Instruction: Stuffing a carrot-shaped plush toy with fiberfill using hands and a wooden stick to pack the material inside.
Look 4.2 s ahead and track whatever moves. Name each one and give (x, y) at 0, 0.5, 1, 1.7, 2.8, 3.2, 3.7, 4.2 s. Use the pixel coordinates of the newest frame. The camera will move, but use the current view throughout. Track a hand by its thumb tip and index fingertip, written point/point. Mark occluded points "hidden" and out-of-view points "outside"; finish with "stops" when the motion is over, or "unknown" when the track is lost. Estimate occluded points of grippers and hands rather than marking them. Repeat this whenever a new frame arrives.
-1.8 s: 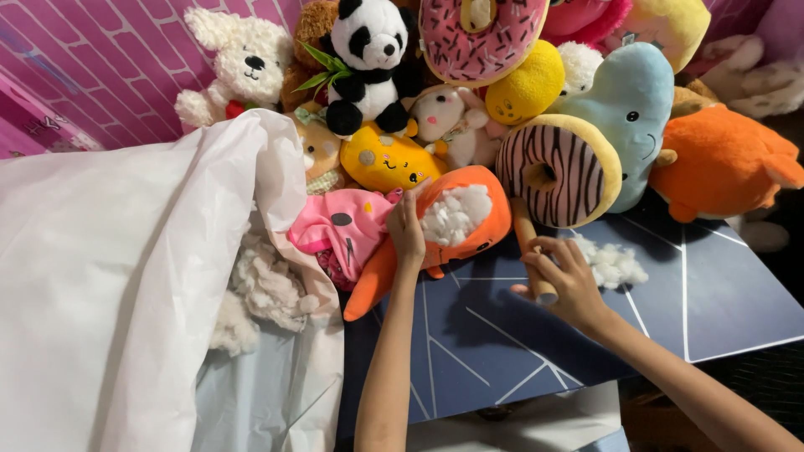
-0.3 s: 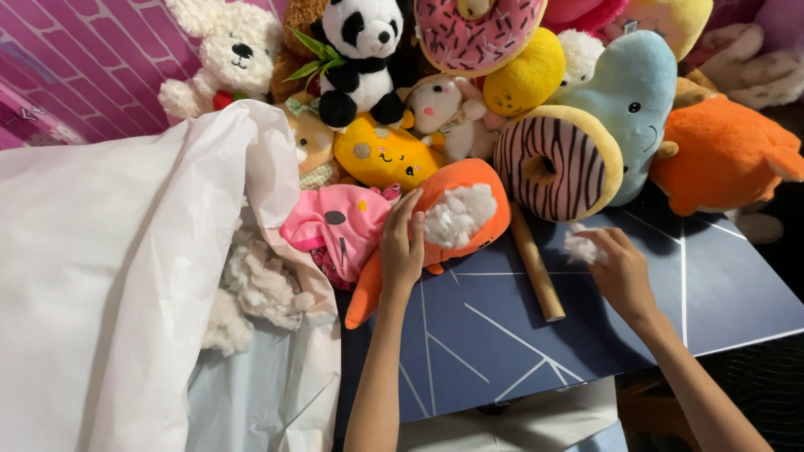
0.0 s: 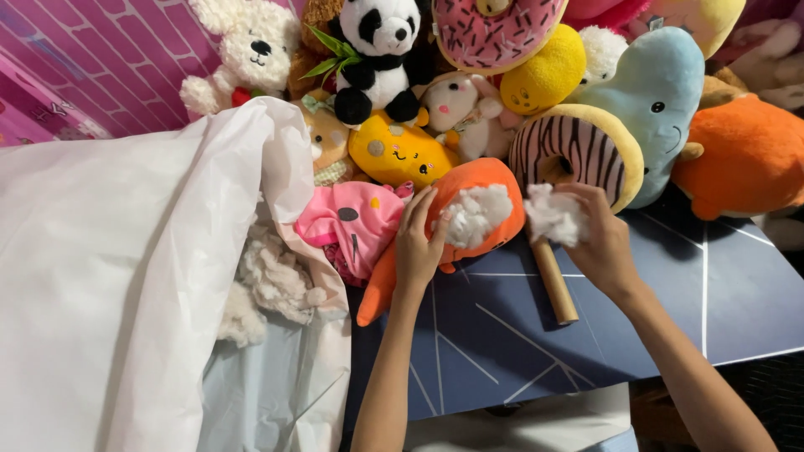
orange carrot plush toy: (457, 223) (450, 227) (443, 236) (448, 234) stops
clump of white fiberfill: (553, 215) (462, 218) hidden hidden hidden hidden hidden hidden
left hand: (446, 212)/(436, 186) (438, 217)/(437, 189) (427, 216)/(439, 196) (429, 224)/(434, 198) (442, 226)/(435, 186) (434, 220)/(438, 193) stops
right hand: (555, 230)/(557, 189) (489, 212)/(454, 199) (476, 217)/(453, 207) (483, 216)/(451, 189) (463, 237)/(450, 202) (474, 228)/(452, 218) (464, 205)/(469, 197) (476, 202)/(471, 182)

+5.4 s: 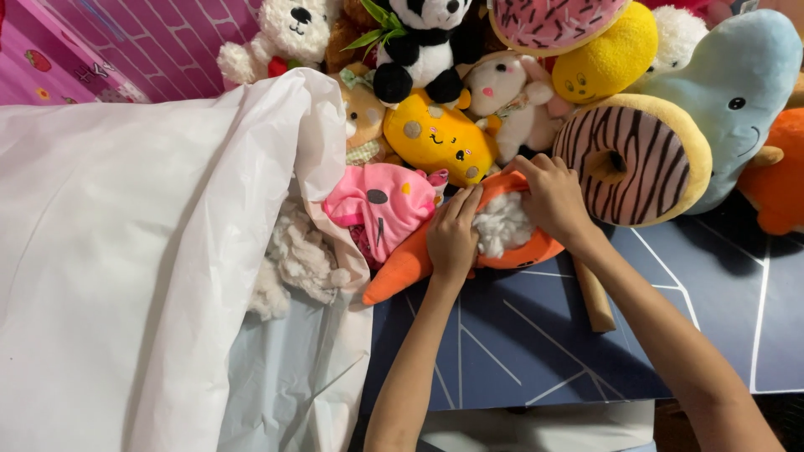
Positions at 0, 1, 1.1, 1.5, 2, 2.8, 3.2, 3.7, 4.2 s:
left hand: (466, 208)/(480, 186) (474, 213)/(480, 182) (490, 222)/(482, 179) (500, 220)/(494, 170) (492, 226)/(474, 166) (465, 213)/(468, 192) (473, 221)/(477, 183) (457, 236)/(468, 178) (471, 217)/(481, 183)
right hand: (529, 197)/(510, 171) (525, 202)/(507, 171) (524, 205)/(508, 172) (507, 201)/(496, 169) (507, 211)/(502, 176) (504, 215)/(504, 183) (500, 203)/(503, 185) (513, 210)/(510, 185) (509, 208)/(510, 188)

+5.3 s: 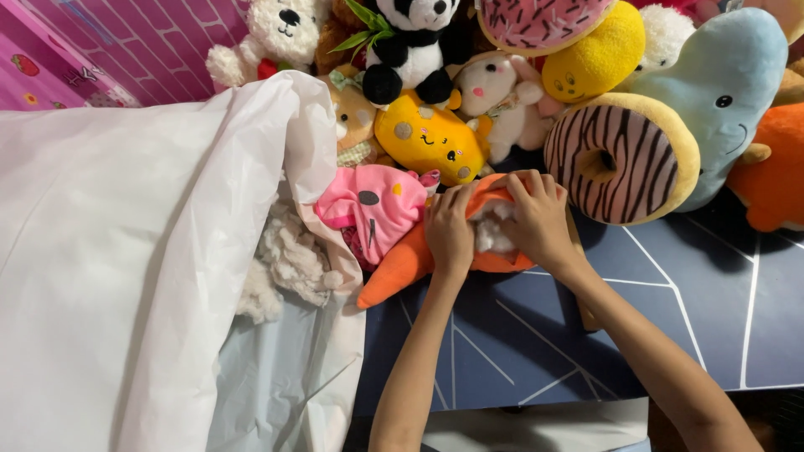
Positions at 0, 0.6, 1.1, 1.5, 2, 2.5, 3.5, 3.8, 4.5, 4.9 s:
left hand: (459, 211)/(475, 185) (497, 245)/(477, 175) (491, 238)/(465, 162) (485, 243)/(484, 233) (493, 254)/(490, 250) (492, 247)/(487, 240) (474, 212)/(477, 175) stops
right hand: (497, 218)/(499, 189) (507, 212)/(498, 182) (509, 214)/(500, 183) (510, 216)/(500, 183) (509, 218)/(500, 183) (510, 218)/(501, 184) (504, 208)/(497, 162) (528, 204)/(514, 169) (518, 206)/(508, 164) (535, 202)/(521, 167)

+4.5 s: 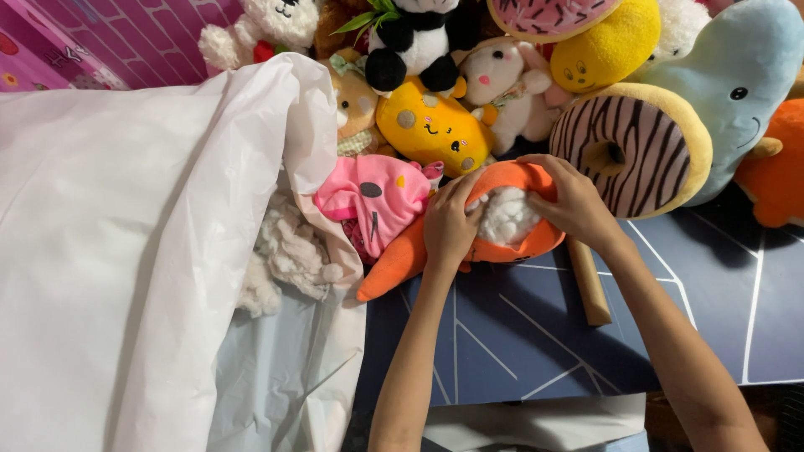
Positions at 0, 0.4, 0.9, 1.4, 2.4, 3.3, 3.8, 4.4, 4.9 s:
wooden stick: (585, 269) (585, 269) (585, 269) (585, 269) (585, 269) (585, 269) (585, 269) (638, 257) (686, 236)
left hand: (483, 203)/(485, 166) (483, 205)/(485, 167) (484, 211)/(483, 171) (481, 205)/(483, 173) (470, 213)/(485, 173) (473, 228)/(484, 172) (454, 204)/(465, 163) (461, 229)/(451, 189) (464, 229)/(449, 183)
right hand: (527, 200)/(518, 156) (544, 195)/(531, 159) (516, 192)/(510, 162) (508, 196)/(504, 165) (497, 213)/(503, 161) (513, 221)/(500, 159) (602, 284)/(561, 271) (633, 260)/(643, 253) (710, 218)/(699, 246)

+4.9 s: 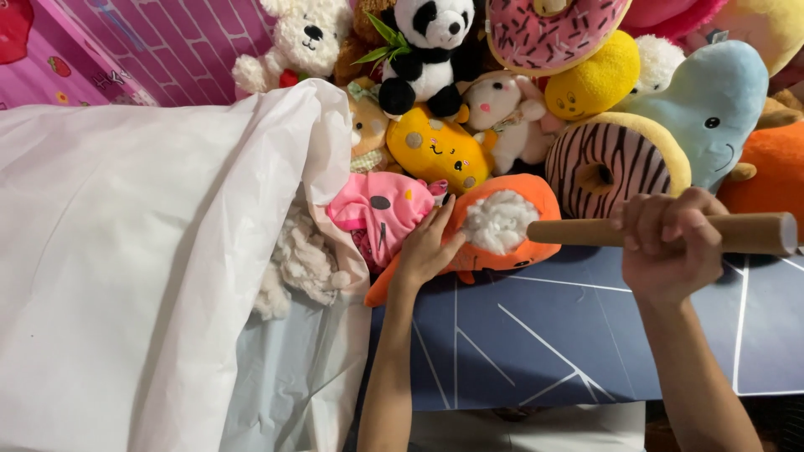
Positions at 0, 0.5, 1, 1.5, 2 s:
wooden stick: (656, 232) (516, 203) (528, 197) (506, 204) (546, 177)
left hand: (466, 236)/(452, 196) (491, 262)/(462, 202) (477, 253)/(460, 211) (479, 251)/(461, 216) (482, 244)/(460, 204)
right hand: (675, 216)/(668, 242) (496, 189)/(509, 215) (519, 176)/(529, 203) (496, 187)/(505, 210) (549, 159)/(556, 180)

